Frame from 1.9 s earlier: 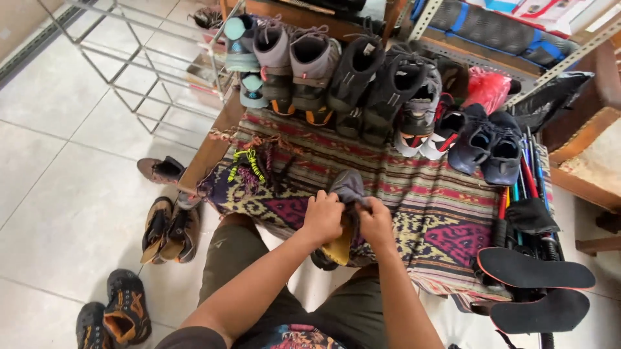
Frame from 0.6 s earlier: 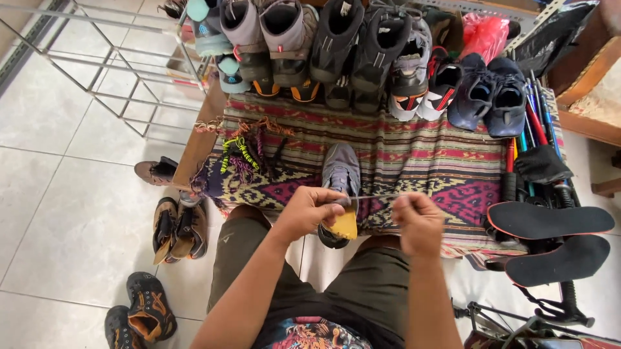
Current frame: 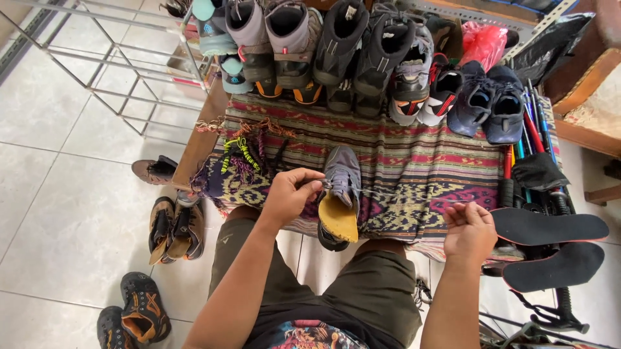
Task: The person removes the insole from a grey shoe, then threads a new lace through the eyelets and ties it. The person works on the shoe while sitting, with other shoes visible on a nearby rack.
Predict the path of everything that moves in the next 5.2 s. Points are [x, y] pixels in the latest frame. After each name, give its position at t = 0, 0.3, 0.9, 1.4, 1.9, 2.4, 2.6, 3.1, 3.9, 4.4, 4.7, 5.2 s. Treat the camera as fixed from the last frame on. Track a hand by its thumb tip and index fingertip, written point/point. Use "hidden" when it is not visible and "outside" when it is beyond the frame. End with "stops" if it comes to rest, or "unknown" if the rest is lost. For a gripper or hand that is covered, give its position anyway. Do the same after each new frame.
grey shoe: [340, 192] [336, 195] [349, 195] [344, 196] [344, 196] [343, 196] [341, 196] [343, 197] [340, 195] [335, 190] [331, 192] [326, 187]
yellow insole: [338, 219] [338, 229] [347, 225] [344, 225] [344, 225] [347, 235] [339, 223] [342, 227] [337, 221] [335, 213] [362, 213] [387, 204]
grey shoelace: [380, 194] [385, 192] [376, 208] [343, 182] [372, 198] [374, 211] [398, 197] [382, 198] [428, 208] stops
left hand: [319, 184]/[323, 176] [359, 185]/[369, 177] [348, 193]/[358, 188] [281, 152]/[283, 140] [356, 198]/[365, 190] [368, 204]/[371, 207] [327, 185]/[324, 187] [348, 194]/[345, 196] [338, 168]/[336, 175] [331, 194]/[320, 188] [320, 187]/[328, 171] [371, 211]/[370, 210]
right hand: [478, 202]/[477, 206] [433, 202]/[441, 189] [391, 219]/[388, 223] [453, 240]/[449, 240] [385, 207]/[376, 215] [387, 206]/[379, 206] [471, 195]/[465, 190] [385, 193]/[380, 194] [355, 221]/[359, 208] [345, 227]/[350, 206] [383, 231]/[389, 219] [392, 232]/[389, 215]

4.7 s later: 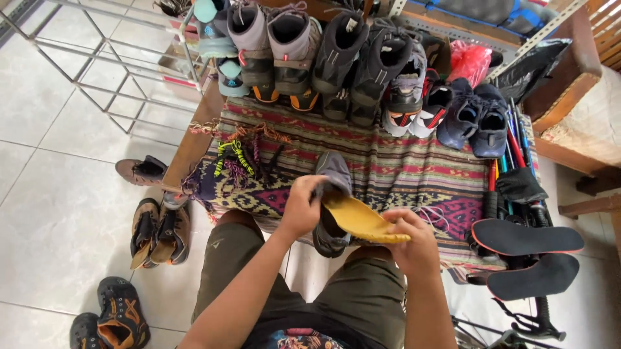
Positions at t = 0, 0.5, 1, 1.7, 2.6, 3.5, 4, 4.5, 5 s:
grey shoe: [332, 199] [330, 193] [335, 202] [335, 203] [324, 191] [330, 194] [331, 192] [333, 195] [333, 185]
yellow insole: [363, 220] [390, 212] [392, 249] [361, 240] [341, 232] hidden hidden hidden hidden
left hand: [321, 193]/[329, 178] [375, 218]/[374, 217] [319, 212]/[329, 196] [341, 168]/[339, 177] [319, 200]/[321, 195] [315, 203]/[317, 200] [315, 196]/[315, 195] [321, 185]/[321, 183] [361, 206]/[366, 187]
right hand: [382, 238]/[388, 227] [392, 238]/[389, 222] [394, 256]/[390, 245] [347, 233]/[360, 236] [326, 202]/[329, 195] [326, 233]/[326, 237] [327, 219]/[332, 217] [357, 211]/[355, 204] [361, 216]/[364, 211]

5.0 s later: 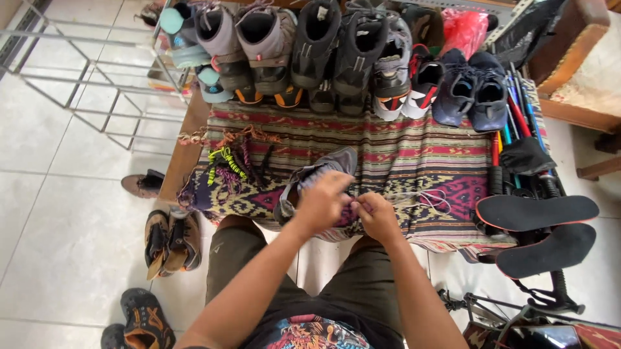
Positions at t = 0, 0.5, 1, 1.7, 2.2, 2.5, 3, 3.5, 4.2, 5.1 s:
grey shoe: [315, 180] [315, 180] [315, 180] [315, 196] [312, 198] [312, 198] [314, 200] [314, 198] [314, 199] [322, 194]
grey shoelace: [417, 202] [405, 199] [413, 194] [405, 197] [399, 195] [399, 196] [399, 199] [396, 200] [398, 203] [404, 201]
left hand: [348, 197]/[352, 178] [364, 222]/[373, 209] [320, 165]/[315, 151] [310, 190]/[318, 177] [312, 191]/[317, 186] [312, 192]/[317, 186] [313, 193]/[316, 187] [311, 184]/[314, 179] [324, 187]/[324, 196] [300, 160]/[307, 149]
right hand: [354, 207]/[356, 202] [368, 225]/[368, 229] [383, 200]/[388, 211] [340, 177]/[337, 176] [337, 177]/[331, 182] [329, 179]/[328, 175] [329, 179]/[332, 179] [329, 181]/[331, 184] [333, 182]/[335, 185] [350, 189]/[350, 174]

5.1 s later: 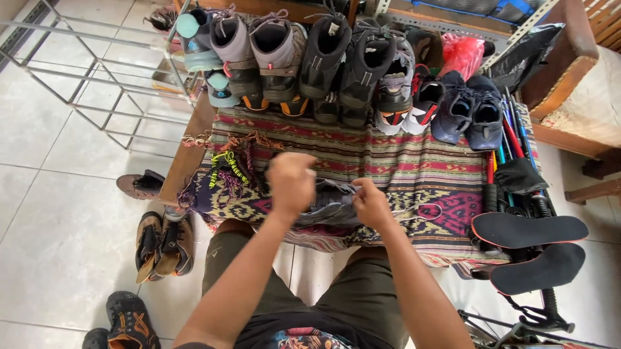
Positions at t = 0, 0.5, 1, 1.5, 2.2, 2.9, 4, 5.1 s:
grey shoelace: [408, 213] [396, 215] [380, 217] [358, 175] [377, 190] [399, 200] [408, 209] [417, 208]
left hand: [308, 168]/[315, 158] [337, 185]/[337, 188] [405, 235]/[413, 214] [310, 133]/[311, 132] [339, 225]/[337, 229] [354, 203]/[356, 192] [340, 210]/[345, 200] [340, 223]/[350, 213]
right hand: [353, 200]/[353, 184] [406, 231]/[406, 218] [409, 237]/[415, 224] [431, 246]/[432, 237] [452, 217]/[451, 222] [355, 212]/[352, 207] [350, 206]/[349, 203] [361, 207]/[356, 204]

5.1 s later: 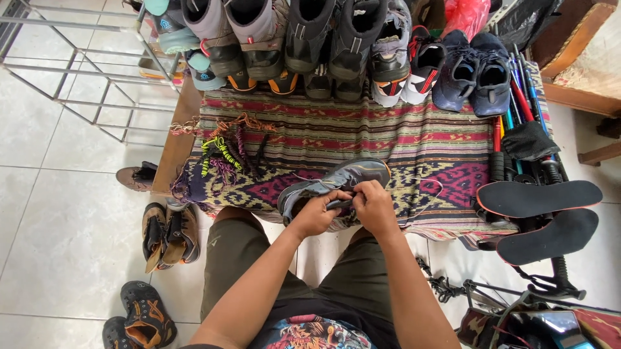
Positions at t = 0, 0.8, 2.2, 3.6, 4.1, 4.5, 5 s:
grey shoe: [333, 187] [332, 187] [332, 190] [334, 188] [329, 210] [327, 202] [328, 186]
grey shoelace: [419, 192] [419, 192] [416, 192] [422, 200] [425, 210] [420, 196] [404, 177]
left hand: [339, 212]/[349, 201] [338, 210]/[349, 200] [342, 213]/[348, 206] [344, 213]/[349, 202] [335, 203]/[340, 194] [338, 194]/[342, 192] [338, 187]/[342, 182]
right hand: [359, 194]/[355, 191] [363, 200]/[363, 194] [364, 196]/[360, 193] [359, 199]/[353, 198] [355, 203]/[352, 201] [348, 191]/[344, 191] [350, 179]/[347, 179]

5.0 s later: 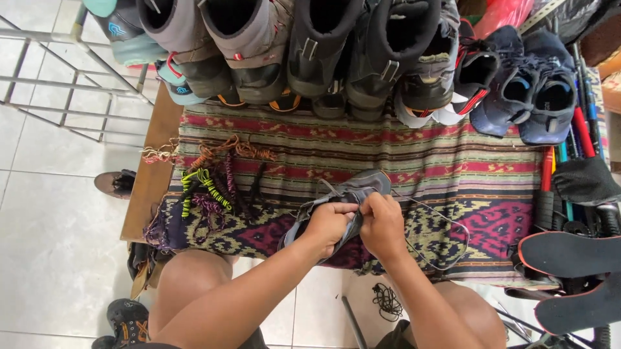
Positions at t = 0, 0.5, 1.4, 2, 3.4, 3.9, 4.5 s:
grey shoe: [342, 213] [339, 212] [328, 227] [344, 232] [342, 246] [351, 224] [349, 240]
yellow insole: hidden hidden [305, 251] [337, 264] [337, 271] [334, 271] [331, 271]
grey shoelace: [441, 218] [442, 220] [432, 224] [361, 189] [373, 186] [346, 240] [361, 232]
left hand: [353, 214]/[359, 206] [354, 210]/[357, 208] [329, 225]/[316, 207] [345, 196]/[345, 195] [386, 210]/[385, 210] [369, 231]/[352, 189] [361, 219]/[367, 220]
right hand: [369, 209]/[365, 213] [360, 209]/[362, 212] [349, 210]/[353, 213] [363, 203]/[360, 201] [358, 217]/[357, 212] [330, 280]/[325, 283] [388, 230]/[380, 213]

